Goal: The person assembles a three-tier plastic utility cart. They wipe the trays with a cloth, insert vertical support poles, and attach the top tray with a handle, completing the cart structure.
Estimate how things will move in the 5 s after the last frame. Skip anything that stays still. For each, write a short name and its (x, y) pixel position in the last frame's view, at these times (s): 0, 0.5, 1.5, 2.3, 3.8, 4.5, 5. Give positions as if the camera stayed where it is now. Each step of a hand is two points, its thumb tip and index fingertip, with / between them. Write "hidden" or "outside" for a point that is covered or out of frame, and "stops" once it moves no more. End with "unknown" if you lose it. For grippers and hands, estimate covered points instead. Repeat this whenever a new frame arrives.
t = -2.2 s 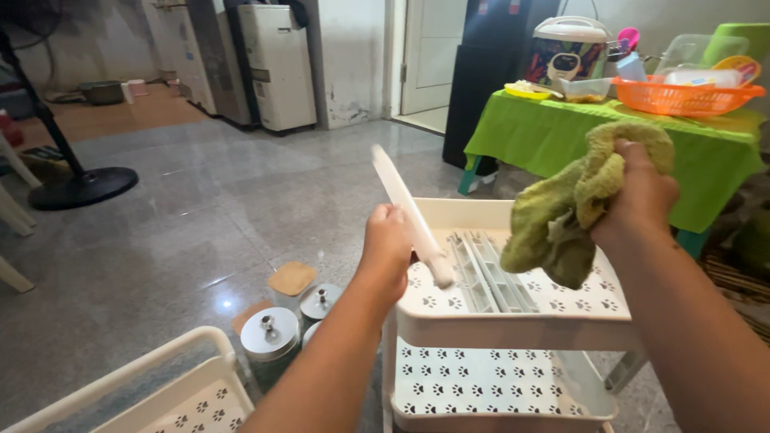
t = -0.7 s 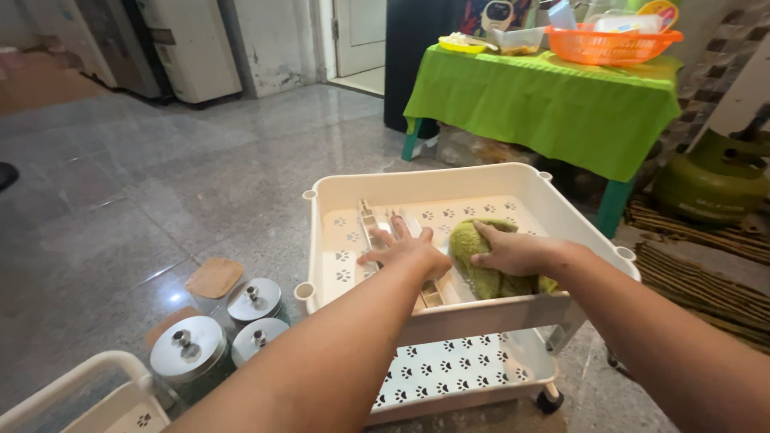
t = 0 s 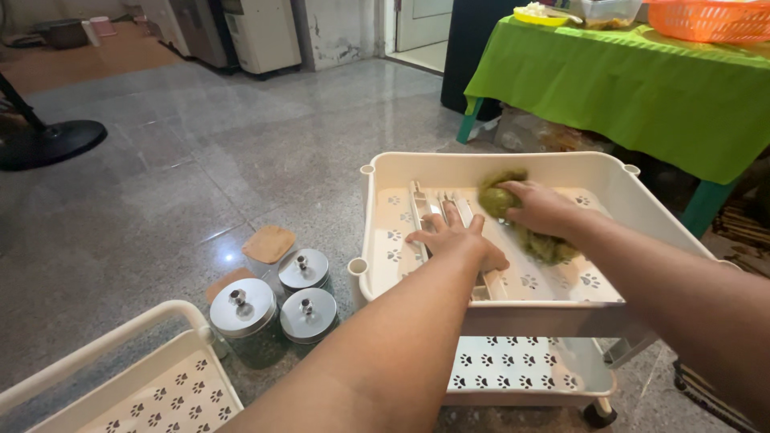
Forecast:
green cloth: (520, 216) (616, 249) (525, 208) (569, 259) (645, 242) (464, 236) (458, 235)
white paw-print utility cart: (517, 283) (517, 283) (517, 283) (517, 283) (503, 275) (528, 291) (492, 288)
white plastic support pole: (421, 224) (427, 223) (417, 219) (414, 215) (533, 221) (503, 230) (503, 230)
white plastic support pole: hidden hidden hidden hidden (553, 213) (533, 221) (518, 227)
pair of white plastic support poles: (460, 223) (467, 217) (458, 219) (456, 216) (588, 221) (546, 228) (546, 228)
left hand: (496, 274)/(478, 217) (501, 271)/(481, 216) (480, 272)/(471, 218) (478, 269)/(471, 216) (571, 252)/(586, 209) (370, 200)/(364, 205) (368, 198)/(370, 214)
right hand: (505, 215)/(499, 183) (592, 242)/(600, 217) (530, 215)/(506, 185) (583, 283)/(571, 241) (690, 231)/(682, 208) (480, 202)/(484, 177) (434, 205)/(473, 180)

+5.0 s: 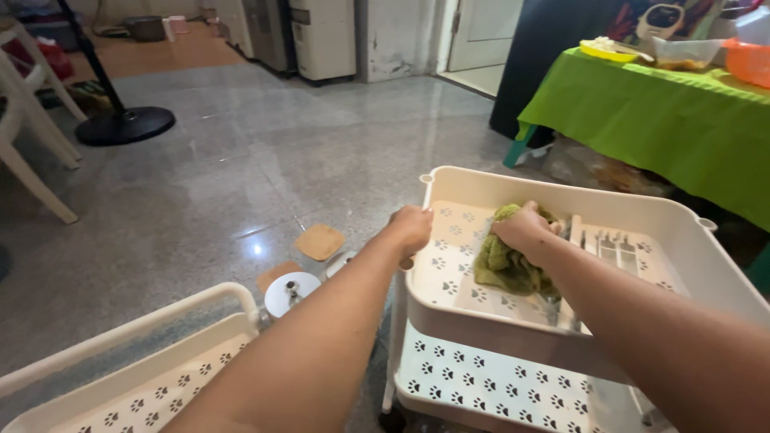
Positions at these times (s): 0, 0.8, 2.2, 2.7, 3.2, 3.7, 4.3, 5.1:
green cloth: (510, 257) (476, 263) (485, 238) (460, 299) (480, 268) (482, 238) (551, 264) (724, 287)
white paw-print utility cart: (547, 313) (542, 311) (535, 306) (555, 317) (548, 310) (533, 302) (546, 312) (571, 308)
right hand: (489, 225)/(531, 205) (443, 246)/(444, 214) (474, 233)/(459, 204) (472, 334)/(441, 313) (483, 254)/(446, 242) (450, 218)/(436, 201) (511, 229)/(517, 226) (752, 255)/(740, 257)

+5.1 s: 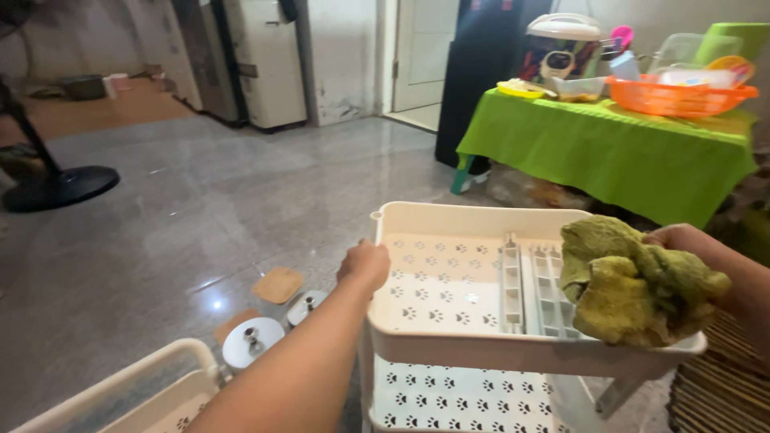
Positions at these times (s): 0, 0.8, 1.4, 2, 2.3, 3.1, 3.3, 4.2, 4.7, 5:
green cloth: (632, 284) (751, 413) outside hidden hidden hidden hidden hidden hidden hidden
white paw-print utility cart: (511, 319) (517, 319) (517, 319) (517, 319) (517, 319) (507, 326) (508, 329) (481, 332) stops
white plastic support pole: (511, 286) (511, 286) (511, 286) (511, 286) (511, 286) (485, 281) (482, 281) (360, 206) (340, 214) (336, 217)
left hand: (378, 246)/(368, 249) (543, 274)/(517, 258) (537, 290)/(513, 273) (512, 264)/(494, 259) (449, 238)/(430, 230) (383, 253)/(378, 261) (372, 255)/(377, 267) (376, 287)/(369, 278) (370, 300)/(370, 286) (368, 301)/(372, 290)
right hand: (647, 254)/(638, 256) outside outside (696, 274)/(698, 257) (530, 269)/(531, 260) (484, 293)/(501, 276) (472, 274)/(487, 271) (362, 196)/(389, 201) (341, 223)/(344, 235) (339, 223)/(346, 241)

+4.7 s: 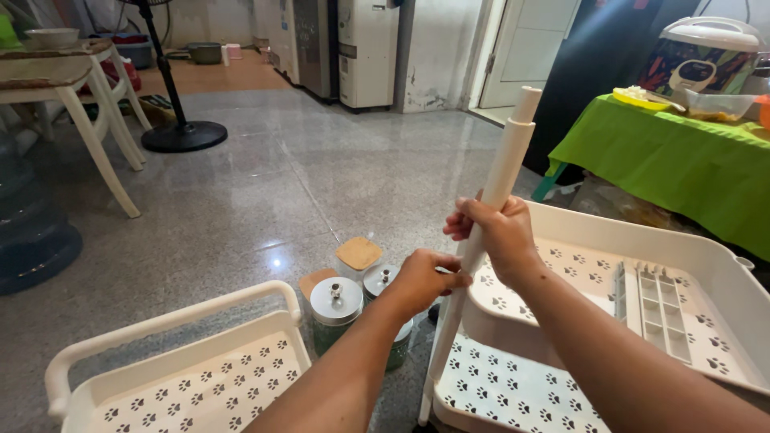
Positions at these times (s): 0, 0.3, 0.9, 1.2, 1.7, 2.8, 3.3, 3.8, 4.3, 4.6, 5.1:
white paw-print utility cart: (596, 337) (590, 334) (578, 331) (588, 330) (588, 330) (596, 331) (605, 333) (611, 333) (614, 332) (621, 336) (623, 333)
white plastic support pole: (500, 183) (492, 187) (481, 197) (482, 185) (496, 189) (519, 185) (520, 189) (522, 194) (541, 189) outside outside
white plastic support pole: (627, 301) (627, 301) (627, 301) (627, 301) (627, 301) (627, 301) (618, 307) (605, 291) (618, 315) (627, 331) (657, 321)
left hand: (467, 281)/(466, 268) (465, 281)/(466, 272) (466, 289)/(461, 273) (493, 261)/(471, 231) (511, 213)/(502, 223) (512, 211)/(506, 225) (511, 213)/(506, 224) (514, 218)/(508, 228) (477, 253)/(497, 251) (479, 233)/(493, 240) (489, 266)/(505, 240)
right hand: (462, 199)/(462, 211) (457, 199)/(461, 218) (452, 209)/(452, 229) (476, 158)/(481, 155) (495, 98)/(498, 130) (605, 281)/(620, 279) (622, 301)/(628, 296) (598, 282)/(600, 288) (560, 320)/(572, 306) (567, 338)/(580, 305) (603, 334)/(612, 306)

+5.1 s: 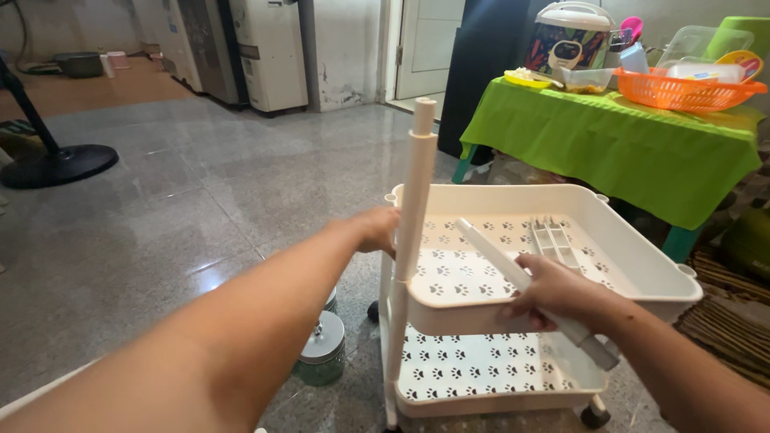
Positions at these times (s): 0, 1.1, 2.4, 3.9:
white paw-print utility cart: (523, 301) (511, 294) (509, 305) (512, 296)
white plastic support pole: (535, 291) (558, 129) (441, 168) (439, 180)
left hand: (401, 261)/(414, 233) (515, 316)/(473, 283) (441, 244)/(430, 219) (460, 205)/(454, 216)
right hand: (502, 308)/(509, 279) (555, 122)/(546, 124) (454, 185)/(430, 171) (419, 129)/(441, 147)

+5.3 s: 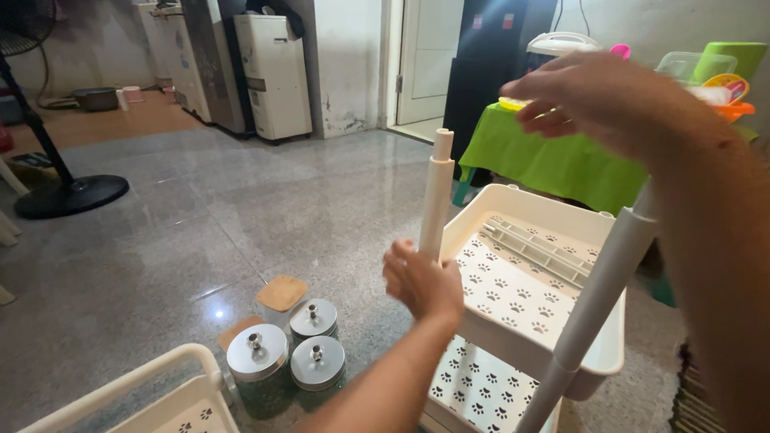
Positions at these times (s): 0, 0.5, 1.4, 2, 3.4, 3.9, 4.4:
white paw-print utility cart: (529, 319) (517, 314) (496, 304) (503, 286) (481, 276) (495, 286) (498, 300)
white plastic support pole: (436, 210) (434, 220) (486, 140) stops
left hand: (449, 262)/(407, 244) (474, 296)/(398, 298) (394, 245)/(377, 243) (393, 245)/(368, 253) (427, 241)/(410, 243) (414, 234)/(411, 236) (411, 228)/(409, 234)
right hand: (515, 91)/(521, 95) (587, 240)/(584, 245) (556, 303)/(577, 305) (515, 298)/(551, 305) (508, 303)/(528, 307) (471, 292)/(485, 307) (440, 294)/(436, 303)

